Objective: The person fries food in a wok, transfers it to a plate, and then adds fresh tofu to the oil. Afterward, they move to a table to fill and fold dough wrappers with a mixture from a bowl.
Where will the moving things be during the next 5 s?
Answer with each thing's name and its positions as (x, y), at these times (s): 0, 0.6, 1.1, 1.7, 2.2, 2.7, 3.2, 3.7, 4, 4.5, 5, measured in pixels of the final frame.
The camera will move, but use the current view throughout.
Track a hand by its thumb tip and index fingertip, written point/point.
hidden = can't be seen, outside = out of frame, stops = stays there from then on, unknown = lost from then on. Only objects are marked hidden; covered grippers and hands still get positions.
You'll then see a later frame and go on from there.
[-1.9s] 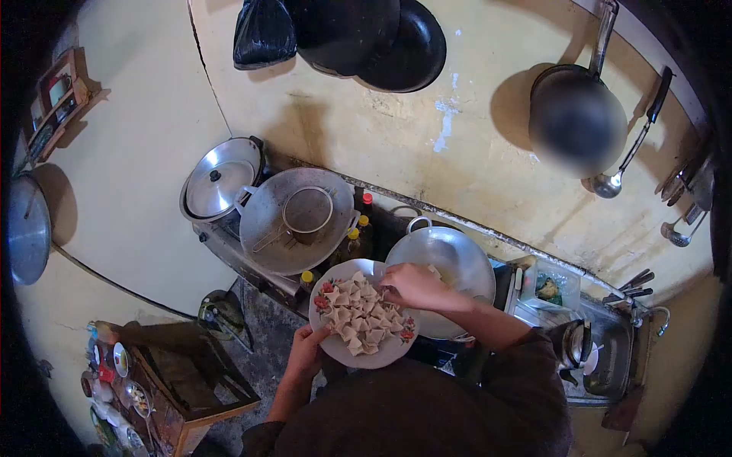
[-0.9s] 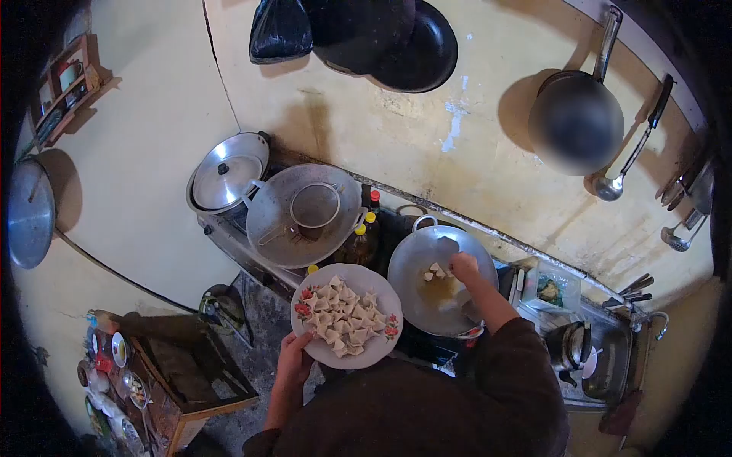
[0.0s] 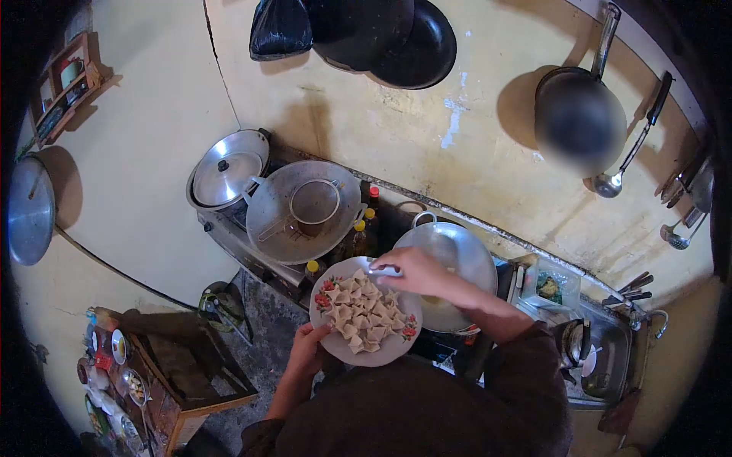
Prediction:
white floral plate: (365, 312) (371, 315) (357, 315) (346, 316) (353, 314) (363, 314) (366, 314) (350, 311) (348, 313) (361, 314) (372, 311)
folded dough dumpling: (359, 276) (367, 280) (417, 248) (429, 272) (429, 274) (429, 274) (428, 275) hidden hidden hidden hidden
folded dough dumpling: hidden hidden hidden hidden hidden (365, 287) (368, 286) (420, 268) (421, 279) hidden hidden
left hand: (327, 326)/(334, 321) (336, 327)/(341, 323) (321, 330)/(327, 323) (310, 334)/(316, 326) (316, 331)/(322, 325) (327, 328)/(333, 324) (332, 327)/(337, 324) (316, 327)/(320, 320) (315, 331)/(319, 324) (326, 328)/(332, 323) (336, 323)/(342, 320)
right hand: (385, 280)/(378, 266) (377, 280)/(370, 270) (423, 251)/(422, 247) (438, 279)/(438, 276) (438, 272)/(437, 271) (382, 281)/(374, 270) (375, 290)/(372, 280) (421, 269)/(421, 264) (427, 282)/(425, 279) (388, 272)/(384, 260) (385, 289)/(384, 283)

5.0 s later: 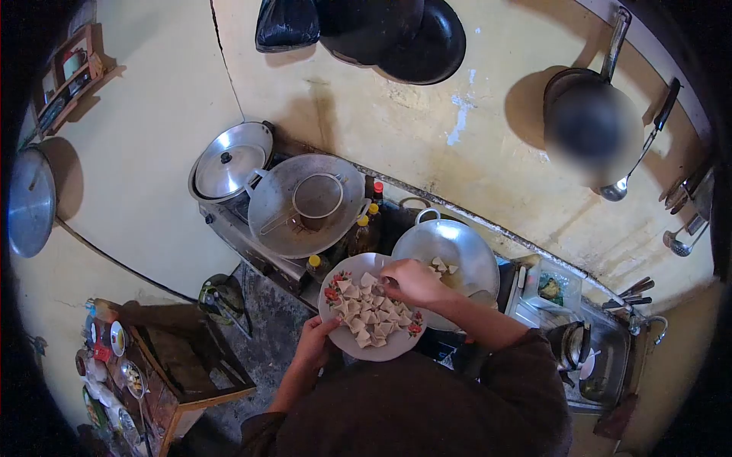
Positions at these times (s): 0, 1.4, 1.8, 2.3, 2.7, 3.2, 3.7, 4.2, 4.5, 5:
white floral plate: (373, 307) (368, 308) (376, 311) (364, 311) (355, 308) (372, 308) (376, 308) (359, 306) (357, 305) (366, 303)
folded dough dumpling: (381, 284) hidden hidden (446, 290) (446, 290) (446, 290) (446, 290) (446, 290) (446, 290) hidden
folded dough dumpling: hidden (395, 294) (404, 298) (455, 261) (458, 280) hidden hidden hidden hidden hidden
folded dough dumpling: (367, 280) (367, 280) (367, 280) (367, 280) (367, 280) (367, 280) (391, 263) (451, 272) (448, 275) hidden
left hand: (337, 319)/(343, 316) (331, 321)/(337, 316) (338, 323)/(344, 318) (327, 326)/(332, 319) (318, 324)/(324, 317) (335, 321)/(341, 316) (339, 322)/(345, 316) (322, 320)/(328, 314) (321, 320)/(326, 314) (330, 316)/(336, 311)
right hand: (388, 285)/(386, 279) (414, 274)/(409, 262) (415, 299)/(403, 293) (455, 265)/(454, 259) (464, 277)/(463, 275) (409, 281)/(399, 269) (401, 273)/(395, 263) (451, 271)/(452, 267) (449, 266)/(451, 265) (388, 297)/(377, 282)

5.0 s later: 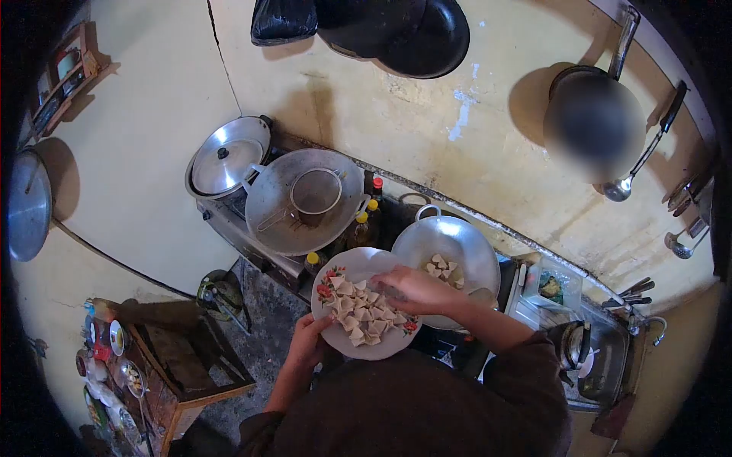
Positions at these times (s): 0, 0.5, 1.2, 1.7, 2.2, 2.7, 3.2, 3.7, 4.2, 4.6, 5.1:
white floral plate: (366, 304) (366, 306) (355, 307) (357, 308) (358, 311) (352, 312) (344, 311) (368, 308) (392, 311) (392, 310) (368, 312)
folded dough dumpling: (375, 294) (389, 277) (430, 278) hidden hidden hidden hidden hidden hidden hidden hidden
folded dough dumpling: hidden (384, 306) (384, 306) (384, 306) (384, 310) (424, 251) (421, 263) hidden hidden hidden hidden
folded dough dumpling: hidden hidden hidden hidden hidden hidden hidden (362, 294) (398, 292) (418, 273) (467, 268)
left hand: (329, 317)/(335, 311) (331, 319)/(335, 313) (316, 323)/(321, 314) (319, 323)/(326, 317) (321, 328)/(327, 320) (316, 328)/(321, 322) (310, 330)/(314, 322) (329, 323)/(335, 316) (351, 322)/(358, 314) (351, 320)/(357, 311) (327, 327)/(334, 318)
right hand: (388, 298)/(377, 283) (398, 286)/(391, 273) (435, 281)/(436, 277) (399, 287)/(392, 276) (396, 309)/(387, 304) (419, 248)/(420, 247) (421, 263)/(421, 258) (383, 299)/(366, 286) (405, 300)/(401, 291) (428, 277)/(421, 270) (470, 261)/(471, 259)

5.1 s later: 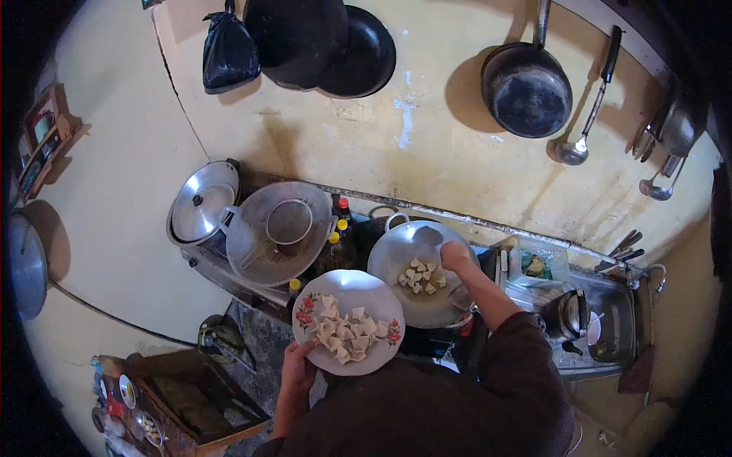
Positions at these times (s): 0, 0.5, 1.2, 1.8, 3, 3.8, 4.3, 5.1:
white floral plate: (349, 322) (349, 321) (372, 318) (347, 319) (376, 318) (332, 324) (357, 319) (349, 315)
folded dough dumpling: (329, 302) (329, 302) (375, 266) (428, 256) hidden hidden hidden hidden
folded dough dumpling: hidden hidden (350, 293) (350, 293) (374, 294) (405, 284) hidden hidden
folded dough dumpling: hidden hidden hidden hidden hidden (354, 311) (354, 311) (429, 265)
left hand: (313, 342)/(318, 333) (314, 340)/(318, 332) (334, 334)/(340, 324) (314, 339)/(318, 330) (339, 332)/(345, 324) (297, 346)/(301, 332) (319, 336)/(325, 329) (313, 333)/(319, 324)
right hand: (446, 258)/(447, 256) (427, 255)/(428, 252) (384, 269)/(378, 264) (425, 244)/(431, 243) (375, 298)/(361, 296) (412, 284)/(412, 280) (381, 301)/(366, 296) (431, 274)/(427, 270)

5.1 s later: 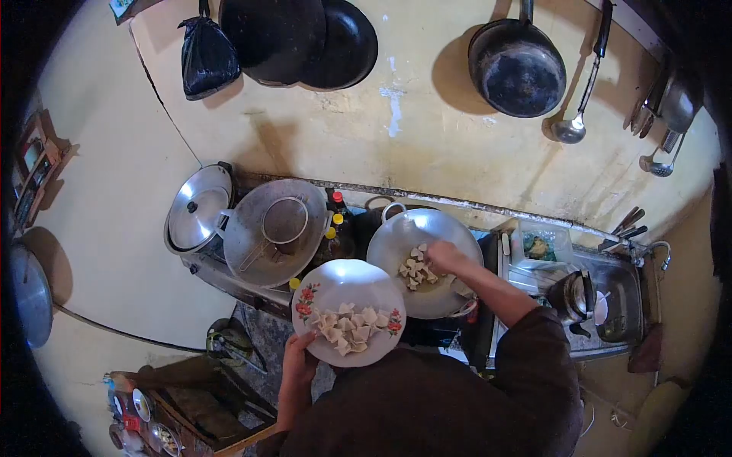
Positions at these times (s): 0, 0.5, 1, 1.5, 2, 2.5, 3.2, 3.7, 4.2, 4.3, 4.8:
white floral plate: (349, 313) (338, 315) (358, 312) (355, 313) (346, 309) (329, 320) (350, 316) (332, 324) (322, 326) (324, 324) (349, 313)
folded dough dumpling: hidden (357, 314) (373, 310) (371, 302) (417, 231) (442, 249) hidden hidden hidden hidden hidden
folded dough dumpling: hidden hidden hidden hidden (325, 310) (325, 310) (335, 315) (377, 240) (399, 253) hidden hidden
folded dough dumpling: hidden hidden hidden hidden hidden hidden hidden (333, 330) (333, 330) (333, 330) (356, 318)
left hand: (314, 334)/(320, 324) (304, 337)/(309, 328) (321, 333)/(327, 323) (321, 333)/(326, 323) (309, 332)/(316, 321) (297, 345)/(303, 334) (316, 341)/(321, 329) (303, 349)/(308, 338) (290, 353)/(297, 342) (292, 351)/(299, 340) (316, 336)/(322, 325)
right hand: (432, 264)/(427, 259) (426, 267)/(427, 265) (381, 318)/(367, 308) (376, 311)/(373, 297) (421, 229)/(417, 221) (442, 237)/(441, 237) (360, 311)/(345, 309) (383, 240)/(381, 237) (400, 244)/(401, 242) (387, 242)/(387, 238) (362, 321)/(351, 310)

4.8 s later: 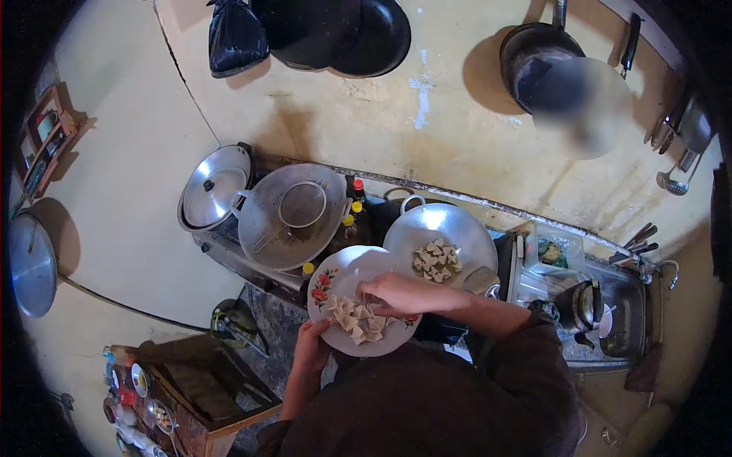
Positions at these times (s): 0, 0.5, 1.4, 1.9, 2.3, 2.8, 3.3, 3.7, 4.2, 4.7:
white floral plate: (364, 302) (367, 296) (337, 301) (338, 303) (354, 300) (355, 301) (335, 301) (327, 303) (337, 307) (336, 314)
folded dough dumpling: (372, 306) (379, 281) (452, 264) (456, 267) hidden hidden hidden hidden hidden hidden
folded dough dumpling: (379, 309) (379, 309) (379, 309) (379, 309) (379, 309) (380, 316) (451, 257) (445, 271) hidden hidden
left hand: (328, 322)/(334, 312) (329, 316)/(337, 306) (301, 325)/(308, 312) (304, 327)/(310, 314) (316, 322)/(324, 312) (320, 324)/(327, 312) (301, 328)/(307, 312) (292, 331)/(299, 316) (300, 331)/(308, 318) (301, 339)/(309, 324)
right hand: (377, 310)/(367, 298) (389, 286)/(379, 276) (452, 258)/(453, 256) (447, 251)/(448, 251) (399, 279)/(391, 269) (403, 303)/(390, 294) (455, 253)/(455, 250) (452, 263)/(453, 261) (377, 305)/(370, 293) (361, 341)/(350, 333)

